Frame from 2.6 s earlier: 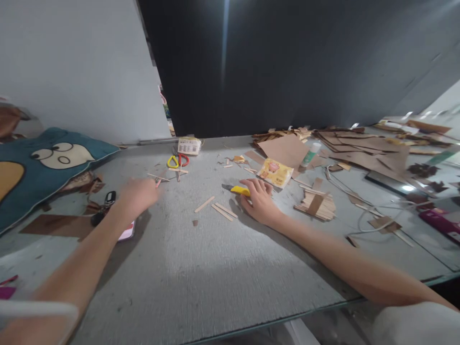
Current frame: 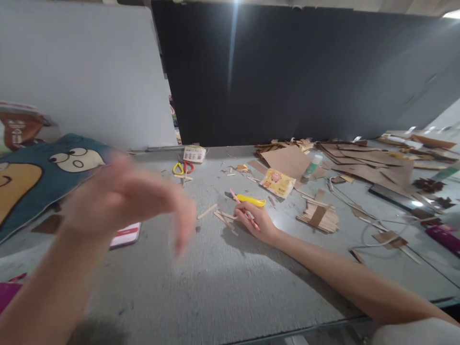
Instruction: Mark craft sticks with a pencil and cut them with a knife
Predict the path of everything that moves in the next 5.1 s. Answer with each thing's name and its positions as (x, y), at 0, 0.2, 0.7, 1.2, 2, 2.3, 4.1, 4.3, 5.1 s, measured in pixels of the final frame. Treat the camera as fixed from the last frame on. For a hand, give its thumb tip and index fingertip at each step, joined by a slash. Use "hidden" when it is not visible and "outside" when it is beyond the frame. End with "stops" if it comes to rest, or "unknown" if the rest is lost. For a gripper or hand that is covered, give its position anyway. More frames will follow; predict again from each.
red pencil: (243, 208) (250, 213) (257, 218) (242, 203) (250, 212) (250, 218) stops
smartphone: (126, 230) (126, 230) (126, 230) (126, 230) (126, 230) (126, 230) (135, 223) hidden hidden
wooden craft stick: (224, 220) (223, 221) (223, 224) (223, 227) (222, 230) (222, 230) stops
left hand: (192, 182)/(193, 216) (226, 222)/(229, 219) (220, 237)/(232, 229) (225, 240)/(227, 240) (225, 240)/(227, 218) (225, 243)/(226, 219) (152, 205)/(133, 202) unknown
right hand: (237, 212)/(235, 216) (242, 206)/(234, 201) (236, 210)/(233, 209) (237, 209)/(233, 198) (238, 207)/(229, 207) (229, 226)/(232, 228) (230, 220)/(236, 225) stops

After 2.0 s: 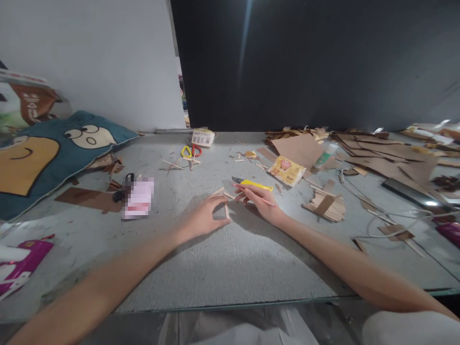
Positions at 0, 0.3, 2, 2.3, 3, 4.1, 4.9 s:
red pencil: (255, 196) (255, 201) (255, 199) (256, 199) (256, 199) (259, 207) (247, 188)
smartphone: (139, 198) (139, 198) (145, 198) hidden hidden (156, 190) (156, 190)
wooden craft stick: (226, 211) (227, 211) (228, 214) (228, 214) (228, 214) (227, 215) (228, 200)
left hand: (229, 220)/(232, 201) (228, 223)/(231, 201) (160, 184)/(141, 180) unknown
right hand: (244, 189)/(235, 190) (234, 207)/(237, 209) (235, 201)/(240, 206) (235, 201)/(241, 206) (236, 200)/(240, 205) (236, 209)/(232, 212) (228, 198)/(230, 202)

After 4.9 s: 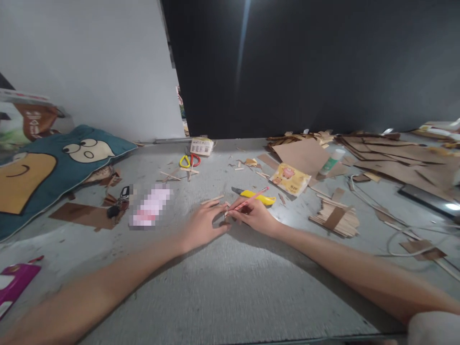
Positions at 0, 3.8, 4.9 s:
left hand: (229, 225)/(233, 208) (213, 185)/(218, 185) (223, 216)/(223, 205)
right hand: (227, 212)/(230, 215) (230, 205)/(232, 211) (237, 190)/(233, 197)

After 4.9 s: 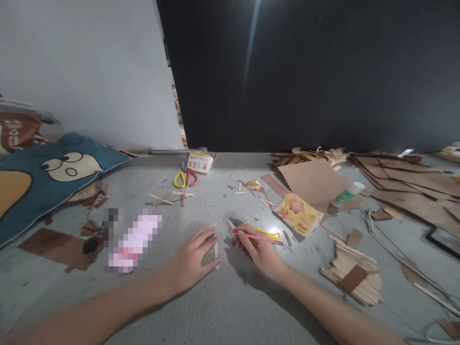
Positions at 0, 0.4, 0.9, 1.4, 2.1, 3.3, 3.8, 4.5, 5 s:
red pencil: (259, 239) (256, 236) (258, 236) (260, 207) (244, 224) (245, 219) (246, 218) (242, 223) (246, 227)
smartphone: (136, 241) (136, 241) (136, 241) (136, 241) (136, 241) (142, 231) (144, 228) (137, 232) (137, 232)
wooden craft stick: (216, 252) (215, 251) (216, 252) (218, 225) (217, 235) (217, 230) (217, 230) (215, 225) (216, 230)
left hand: (219, 258)/(221, 241) (220, 258)/(221, 240) (219, 264)/(222, 240) (223, 233)/(223, 218) (218, 247)/(221, 226) (152, 237)/(147, 217) (147, 226)/(142, 208) (219, 237)/(218, 220) (220, 244)/(221, 221)
right hand: (238, 232)/(232, 236) (237, 232)/(232, 238) (237, 232)/(233, 234) (240, 204)/(239, 208) (220, 227)/(227, 232) (225, 218)/(229, 225) (226, 217)/(230, 223) (223, 225)/(221, 228) (220, 230)/(225, 234)

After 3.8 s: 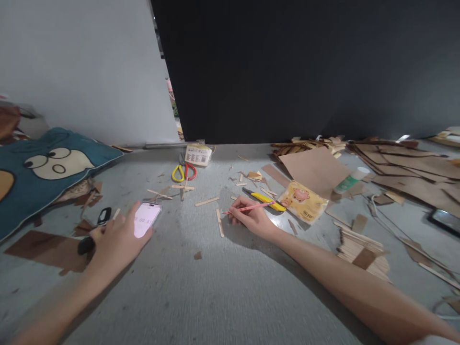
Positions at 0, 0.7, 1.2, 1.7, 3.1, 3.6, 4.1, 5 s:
red pencil: (250, 208) (246, 213) (250, 218) stops
left hand: (146, 223)/(139, 204) (222, 230)/(219, 213) (224, 237)/(223, 213) stops
right hand: (229, 208)/(233, 215) (226, 216)/(224, 221) (223, 222)/(229, 226) (223, 223)/(229, 228) stops

